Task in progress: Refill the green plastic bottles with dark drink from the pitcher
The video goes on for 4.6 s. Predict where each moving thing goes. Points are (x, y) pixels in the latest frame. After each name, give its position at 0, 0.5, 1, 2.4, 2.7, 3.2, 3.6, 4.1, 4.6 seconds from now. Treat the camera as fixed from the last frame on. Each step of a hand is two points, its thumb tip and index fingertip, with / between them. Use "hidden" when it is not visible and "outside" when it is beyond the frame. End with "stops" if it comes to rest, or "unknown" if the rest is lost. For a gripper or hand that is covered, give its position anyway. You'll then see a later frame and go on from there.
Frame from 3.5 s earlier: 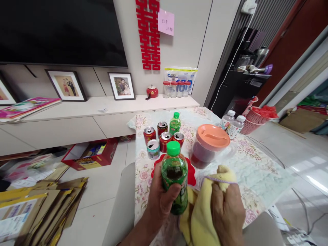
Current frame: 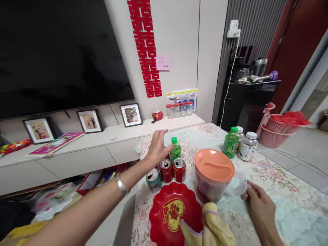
empty green plastic bottle: (175, 151) (175, 146) (164, 154) hidden (170, 204) (176, 203) (174, 205) (172, 204) (172, 208)
green bottle cap: (174, 139) (173, 133) (156, 126) (155, 195) hidden hidden hidden (224, 226) (223, 228)
left hand: (171, 145)/(168, 132) (174, 137)/(175, 134) (162, 131)/(158, 130) unknown
right hand: (244, 182)/(245, 182) (243, 182)/(244, 181) (250, 181)/(249, 184) (158, 191)/(163, 197) (165, 196)/(160, 199) (152, 205)/(149, 199) unknown

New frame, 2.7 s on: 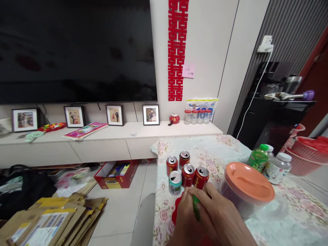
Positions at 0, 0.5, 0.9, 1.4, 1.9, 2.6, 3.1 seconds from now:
empty green plastic bottle: (196, 210) (202, 209) (201, 211) (200, 210) (201, 214) (202, 213) (203, 213)
clear pitcher with orange lid: (245, 191) (245, 191) (245, 191) (245, 191) (243, 191) (264, 199) (250, 219)
left hand: (199, 201)/(202, 201) (205, 210)/(204, 199) (205, 218)/(203, 197) (208, 213)/(201, 192) (211, 217)/(199, 195) (212, 222)/(200, 195) (212, 223)/(199, 194)

